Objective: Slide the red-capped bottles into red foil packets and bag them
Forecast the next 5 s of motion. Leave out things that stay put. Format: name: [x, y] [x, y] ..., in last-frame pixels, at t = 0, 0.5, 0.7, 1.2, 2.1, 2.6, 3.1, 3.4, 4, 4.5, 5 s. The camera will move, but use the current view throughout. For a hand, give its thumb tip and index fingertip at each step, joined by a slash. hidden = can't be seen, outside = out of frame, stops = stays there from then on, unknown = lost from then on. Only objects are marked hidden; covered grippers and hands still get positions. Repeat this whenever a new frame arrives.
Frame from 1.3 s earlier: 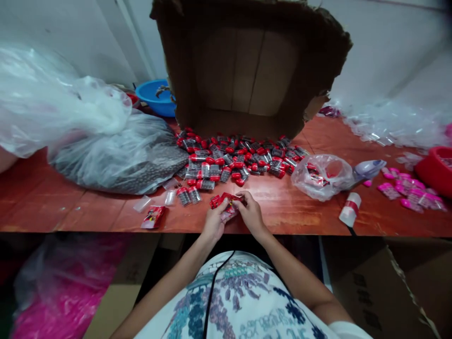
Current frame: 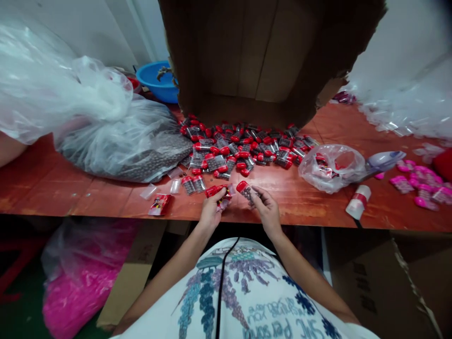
stack of red foil packets: [218, 194] [216, 193] [215, 193] [222, 194] [232, 191] [239, 195] [231, 195] [216, 194] [213, 196] [220, 193] [218, 190]
red-capped bottle: [245, 191] [241, 197] [241, 200] [244, 201] hidden hidden hidden hidden hidden hidden hidden
red foil packet: hidden [225, 192] [226, 191] [234, 192] [241, 193] [249, 196] [279, 192] stops
red-capped bottle: hidden hidden hidden hidden hidden hidden hidden hidden [252, 175] [243, 193] [242, 196]
left hand: [227, 190]/[224, 189] [230, 193]/[226, 190] [234, 195]/[228, 190] [241, 197]/[233, 189] [250, 197]/[241, 187] [254, 201]/[249, 195] [241, 196]/[236, 190] [226, 193]/[222, 192] [217, 188]/[215, 188] [227, 185]/[223, 186] [233, 188]/[227, 185]
right hand: [254, 195]/[252, 187] [249, 202]/[245, 193] [248, 205]/[245, 196] [250, 204]/[246, 196] [253, 204]/[251, 192] [256, 202]/[256, 200] [259, 199]/[259, 192] [233, 192]/[228, 186] [252, 182]/[252, 170] [244, 202]/[244, 188] [244, 205]/[243, 191]

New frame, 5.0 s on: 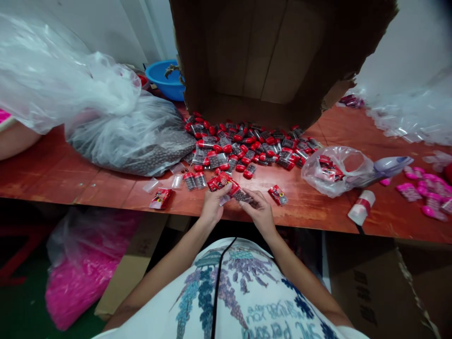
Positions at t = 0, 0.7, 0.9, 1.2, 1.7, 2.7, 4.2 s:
stack of red foil packets: [217, 186] [226, 186] [229, 188] [233, 192] [233, 195] hidden [220, 189]
red-capped bottle: [241, 194] [249, 196] [254, 197] hidden hidden hidden hidden
red foil packet: [226, 182] [237, 185] [241, 187] [245, 190] [266, 193] stops
red-capped bottle: [249, 171] [249, 171] [249, 171] [249, 171] [249, 171] [241, 182] [241, 194]
left hand: [232, 185]/[227, 182] [244, 194]/[238, 187] [247, 197]/[241, 190] [249, 196]/[244, 192] [242, 195]/[239, 189] unknown
right hand: [243, 203]/[242, 189] [246, 203]/[247, 190] [246, 203]/[251, 186] [247, 202]/[249, 193] [264, 200]/[266, 192] [241, 185]/[238, 177] [240, 200]/[241, 192]

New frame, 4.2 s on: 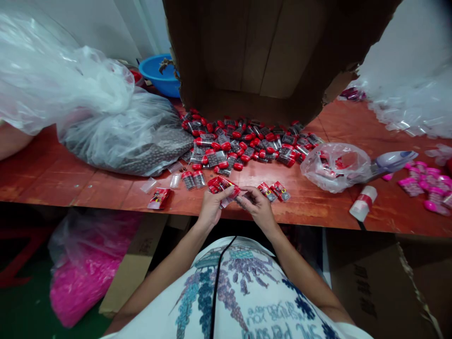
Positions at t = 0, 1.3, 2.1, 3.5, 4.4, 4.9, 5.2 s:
stack of red foil packets: [219, 188] [224, 188] [238, 199] [193, 199] [213, 188] stops
red-capped bottle: [240, 193] [249, 198] hidden hidden hidden hidden hidden
red foil packet: [226, 186] [233, 189] [266, 189] stops
red-capped bottle: [198, 179] [198, 179] [198, 179] [222, 193] [240, 197] [244, 199] [245, 199]
left hand: [235, 189]/[230, 185] [242, 197]/[237, 187] [247, 200]/[246, 194] [196, 190]/[194, 191] [232, 191]/[226, 187] [237, 195]/[228, 182] [238, 197]/[227, 179]
right hand: [240, 199]/[240, 190] [247, 204]/[247, 195] [272, 197]/[273, 190] [222, 201]/[220, 185] [240, 204]/[238, 188] [241, 205]/[239, 192] [242, 206]/[240, 192]

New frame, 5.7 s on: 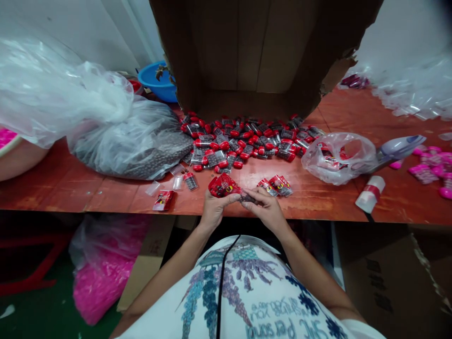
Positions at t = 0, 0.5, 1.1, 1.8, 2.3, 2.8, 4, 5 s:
stack of red foil packets: [217, 187] [223, 185] [226, 187] [237, 200] [230, 196] [207, 197] [209, 195] [208, 187]
red foil packet: [227, 186] [232, 182] [234, 182] [245, 192] [264, 188] stops
left hand: [240, 195]/[232, 187] [242, 192]/[237, 185] [245, 193]/[239, 187] [248, 197]/[248, 193] [240, 195]/[237, 191] [214, 190]/[212, 187] [211, 183]/[210, 182] [229, 190]/[223, 184]
right hand: [245, 204]/[242, 189] [246, 201]/[246, 186] [248, 200]/[250, 186] [252, 199]/[251, 188] [247, 196]/[245, 186] [221, 190]/[219, 189] [231, 198]/[232, 186] [236, 199]/[233, 186]

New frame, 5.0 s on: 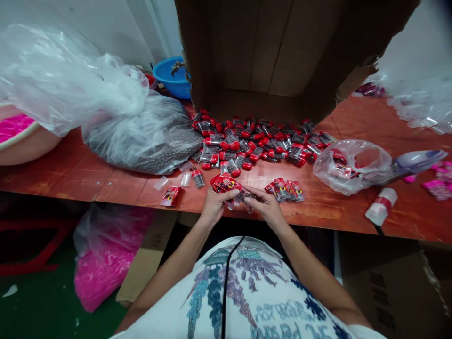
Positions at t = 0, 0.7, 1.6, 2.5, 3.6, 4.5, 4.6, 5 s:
stack of red foil packets: [219, 186] [225, 187] [239, 200] [219, 198] [217, 194] [222, 194] stops
red foil packet: [229, 184] [234, 186] [249, 194] [265, 190] stops
red-capped bottle: [233, 168] [233, 168] [233, 168] [233, 168] [237, 199] [247, 193] [246, 193] [244, 196]
left hand: [240, 191]/[234, 184] [244, 194]/[236, 177] [253, 200]/[250, 194] [226, 190]/[224, 189] [226, 185]/[226, 185] stops
right hand: [246, 201]/[243, 187] [249, 200]/[246, 189] [253, 200]/[251, 191] [235, 188]/[227, 180] [237, 198]/[233, 193] [246, 195]/[243, 188] [246, 196]/[242, 189] [244, 199]/[240, 192]

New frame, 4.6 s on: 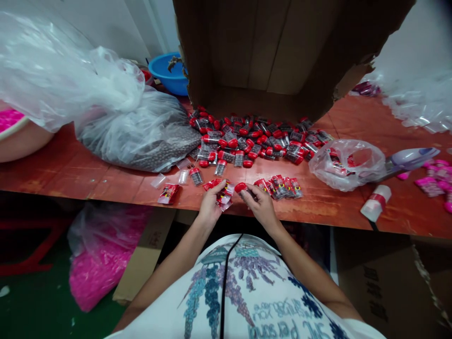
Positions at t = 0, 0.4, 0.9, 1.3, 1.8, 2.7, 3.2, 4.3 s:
stack of red foil packets: [220, 192] [220, 193] [220, 192] [218, 192] [216, 186] [224, 188] [221, 189] [245, 195]
red foil packet: hidden hidden hidden hidden [229, 192] [232, 185] [230, 184] [264, 190]
left hand: [226, 182]/[225, 182] [226, 181]/[225, 181] [228, 184]/[226, 182] [225, 181]/[225, 181] [231, 183]/[228, 183] [240, 193]/[237, 188] [239, 190]/[236, 186] [258, 198]/[249, 189]
right hand: [243, 193]/[240, 186] [242, 196]/[238, 189] [246, 193]/[242, 187] [243, 197]/[239, 190] [241, 197]/[241, 191] [244, 196]/[245, 189] [244, 199]/[243, 182] [271, 190]/[280, 175]

